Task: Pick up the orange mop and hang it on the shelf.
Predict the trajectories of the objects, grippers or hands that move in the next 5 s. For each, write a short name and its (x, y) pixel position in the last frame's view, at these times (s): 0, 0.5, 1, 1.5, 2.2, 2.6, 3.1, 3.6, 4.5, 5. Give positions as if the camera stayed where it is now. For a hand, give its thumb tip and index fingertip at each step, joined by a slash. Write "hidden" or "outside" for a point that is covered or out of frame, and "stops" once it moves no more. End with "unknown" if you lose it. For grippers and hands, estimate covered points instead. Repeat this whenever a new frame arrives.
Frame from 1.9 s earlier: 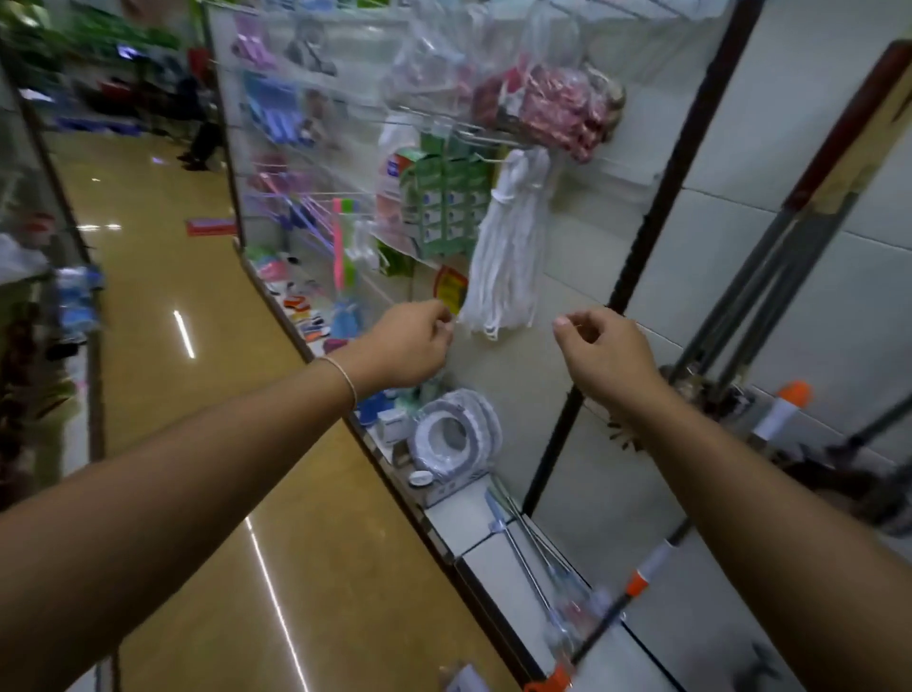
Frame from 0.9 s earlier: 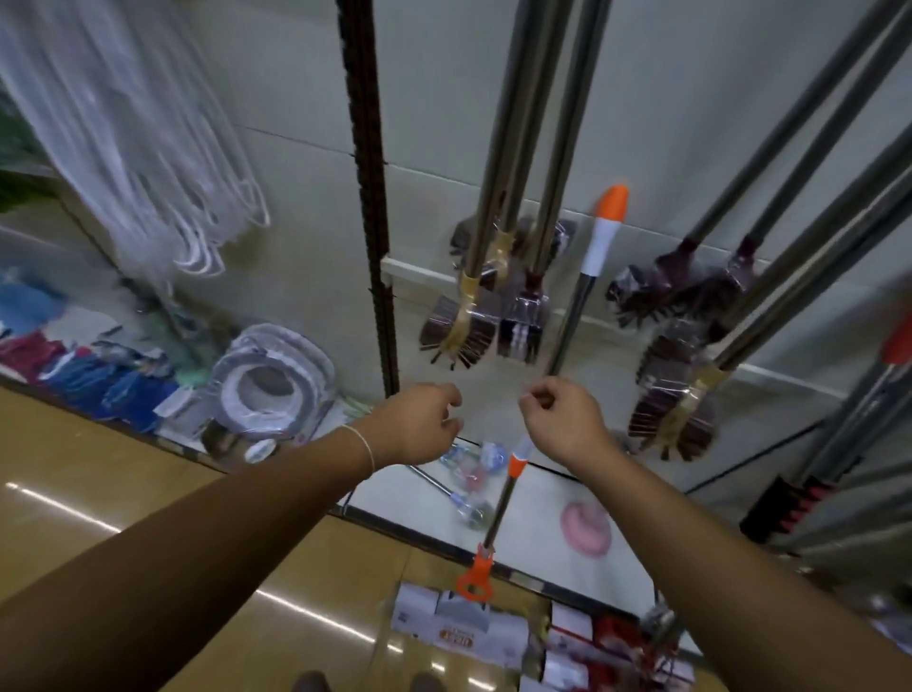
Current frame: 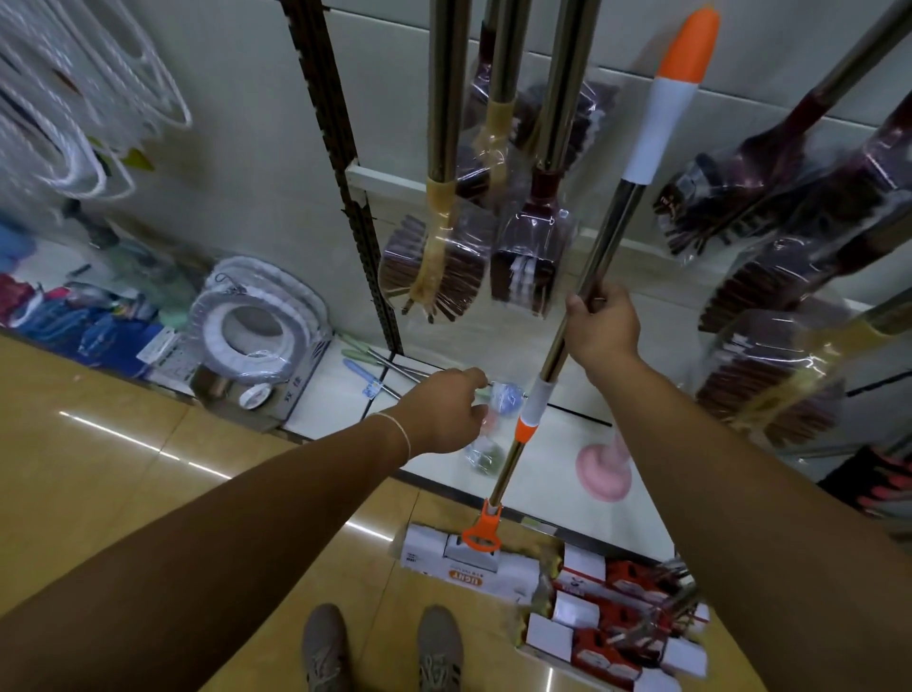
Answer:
orange mop: (524, 431) (512, 492) (489, 579) outside hidden hidden hidden hidden hidden hidden
left hand: (485, 402)/(484, 374) (528, 439)/(520, 416) (546, 562)/(550, 566) outside unknown
right hand: (573, 295)/(582, 289) (552, 389)/(560, 379) (523, 513)/(542, 522) unknown

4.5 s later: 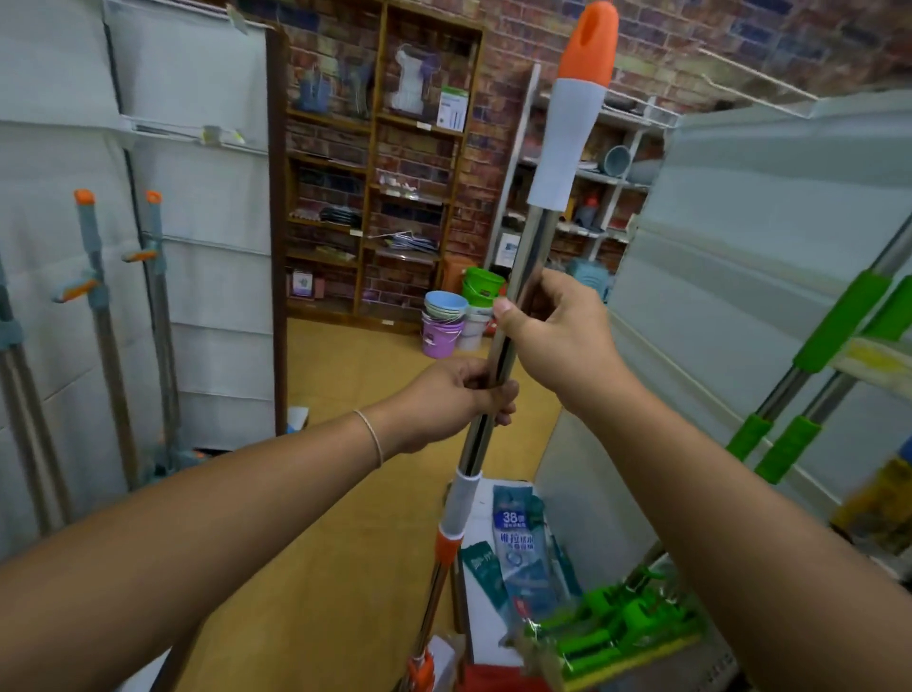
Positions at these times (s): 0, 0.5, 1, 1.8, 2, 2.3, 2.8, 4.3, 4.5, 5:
orange mop: (447, 546) (449, 415) (491, 379) (545, 307) (552, 290) (573, 268) (585, 253) (611, 274) (615, 284) (629, 303)
left hand: (513, 388)/(512, 393) (513, 291)/(510, 300) (546, 286)/(543, 293) (608, 232)/(612, 237) (625, 220)/(628, 225) (643, 207)/(643, 212) (654, 186)/(655, 191) (689, 203)/(685, 209) (702, 206)/(698, 215) (730, 215)/(727, 223)
right hand: (494, 295)/(516, 311) (506, 217)/(512, 229) (540, 231)/(544, 249) (605, 196)/(603, 208) (621, 178)/(621, 193) (646, 150)/(649, 169) (661, 128)/(663, 146) (697, 148)/(693, 169) (713, 153)/(709, 175) (741, 163)/(742, 179)

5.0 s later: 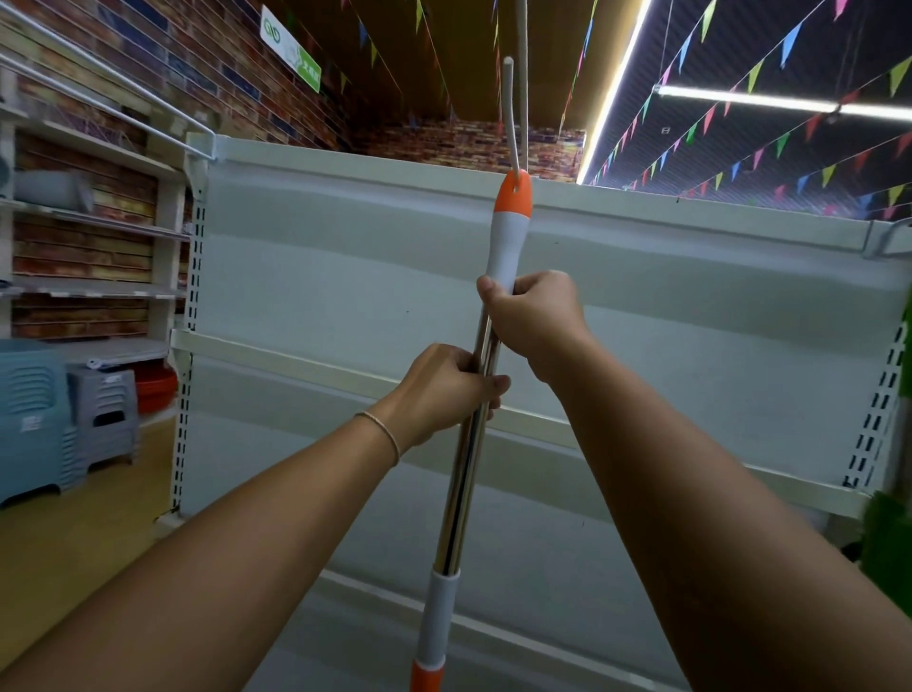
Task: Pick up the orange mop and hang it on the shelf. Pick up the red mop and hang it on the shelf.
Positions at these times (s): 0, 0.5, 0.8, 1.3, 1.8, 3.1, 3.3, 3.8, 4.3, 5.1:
orange mop: (428, 675) (431, 676) (418, 678) outside hidden hidden hidden hidden hidden hidden
left hand: (503, 376)/(495, 388) (506, 372)/(497, 386) (503, 379)/(492, 393) (583, 461)/(569, 451) outside unknown
right hand: (480, 276)/(489, 306) (483, 279)/(495, 304) (491, 307)/(493, 326) (682, 383)/(684, 405) outside unknown

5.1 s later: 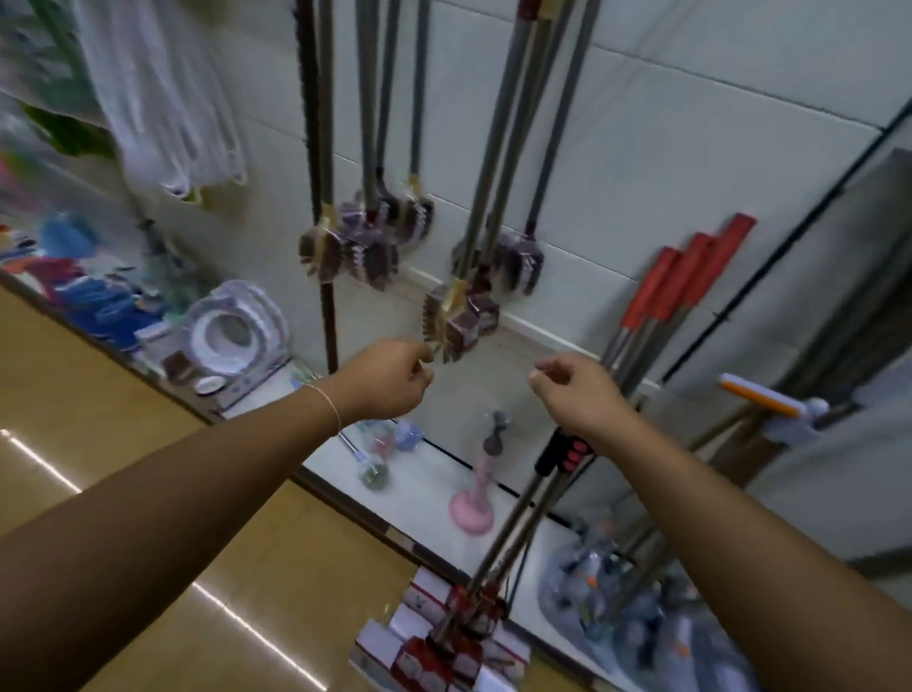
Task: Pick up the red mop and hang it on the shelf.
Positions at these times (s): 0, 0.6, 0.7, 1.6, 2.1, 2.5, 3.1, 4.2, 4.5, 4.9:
red mop with black grip: (553, 452) (553, 452) (553, 452) (552, 451) (554, 479) (532, 525) (587, 601) hidden hidden hidden
left hand: (429, 366)/(428, 354) (523, 435)/(517, 423) (528, 434)/(522, 424) (568, 448)/(567, 438) (565, 481)/(570, 464) (550, 531)/(551, 516) (601, 630)/(586, 611) unknown
right hand: (529, 370)/(533, 369) (597, 428)/(592, 432) (594, 428)/(590, 431) (606, 414)/(604, 412) (580, 410)/(584, 412) (567, 456)/(568, 455) (652, 540)/(653, 560) unknown

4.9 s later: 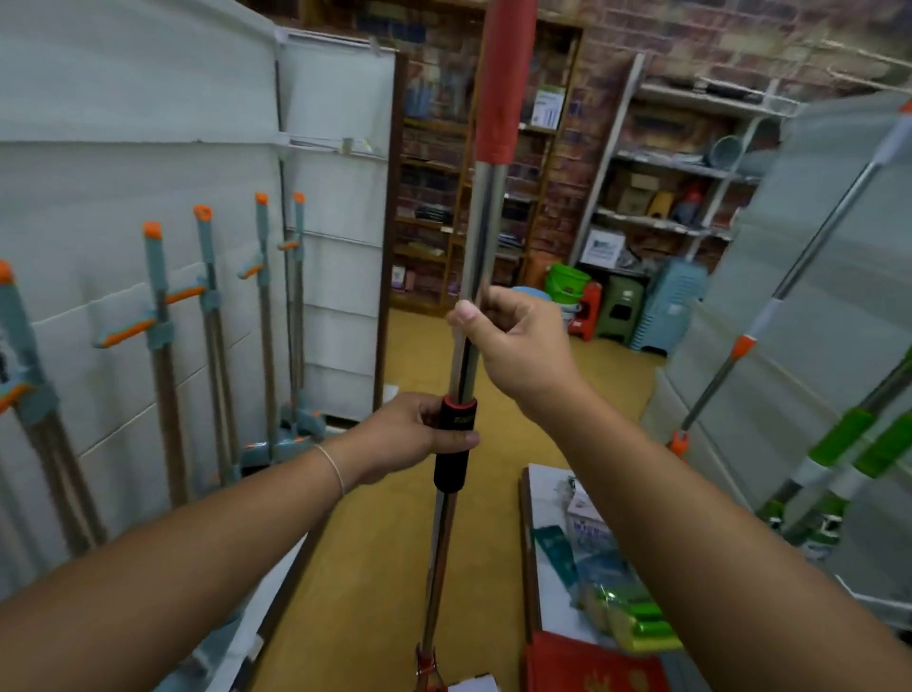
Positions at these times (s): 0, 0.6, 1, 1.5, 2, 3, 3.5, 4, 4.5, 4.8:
red mop with black grip: (453, 447) (509, 356) (526, 305) (536, 275) (567, 265) (616, 250) (615, 238) (620, 225) (629, 217) (634, 214)
left hand: (479, 438)/(476, 428) (528, 328)/(534, 324) (543, 277)/(544, 278) (550, 249)/(554, 246) (585, 236)/(585, 239) (639, 219)/(641, 223) (648, 204)/(650, 207) (657, 192)/(661, 192) (668, 183)/(671, 185) (677, 179)/(679, 180)
right hand: (463, 302)/(462, 320) (534, 246)/(530, 249) (547, 213)/(548, 206) (549, 188)/(552, 200) (588, 192)/(588, 194) (639, 176)/(639, 182) (651, 170)/(652, 178) (662, 152)/(664, 160) (672, 144)/(674, 151) (679, 140)/(679, 144)

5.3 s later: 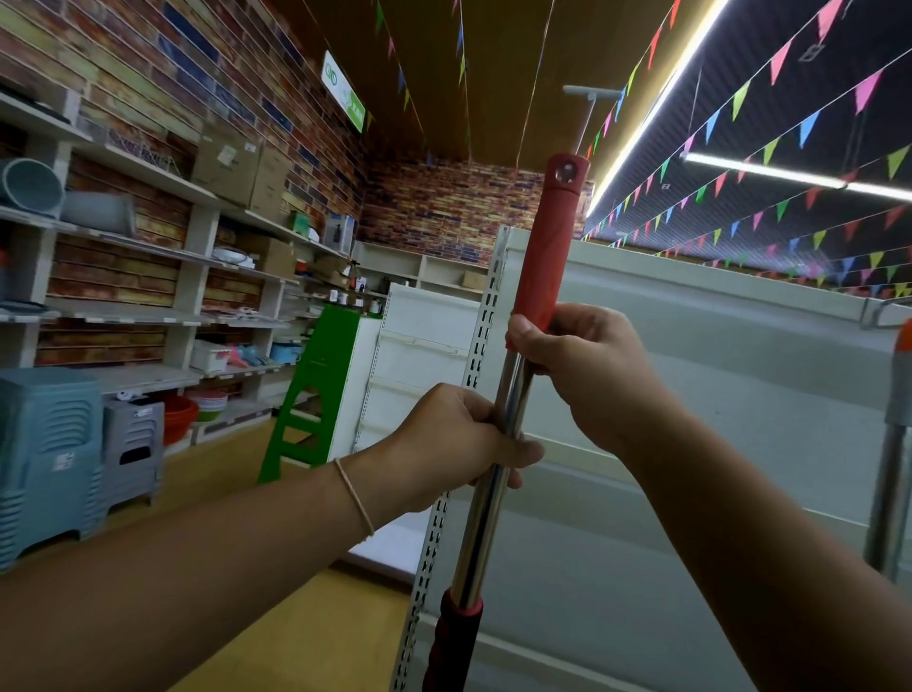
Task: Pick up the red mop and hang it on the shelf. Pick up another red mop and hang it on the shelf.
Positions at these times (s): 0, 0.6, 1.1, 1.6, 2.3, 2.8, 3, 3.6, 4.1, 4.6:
red mop with black grip: (453, 645) (455, 663) (467, 615) (467, 586) (470, 567) (469, 567) (485, 557) (485, 557) hidden hidden
left hand: (535, 447)/(525, 443) (533, 451)/(522, 444) (528, 434)/(519, 437) (526, 420)/(517, 422) (525, 414)/(517, 422) (513, 425)/(497, 448) (508, 430)/(496, 434) (901, 605)/(838, 590) unknown
right hand: (509, 319)/(507, 334) (507, 335)/(508, 354) (506, 339)/(515, 349) (506, 337)/(514, 345) (509, 339)/(515, 345) (509, 348)/(529, 375) (557, 384)/(564, 425) outside unknown

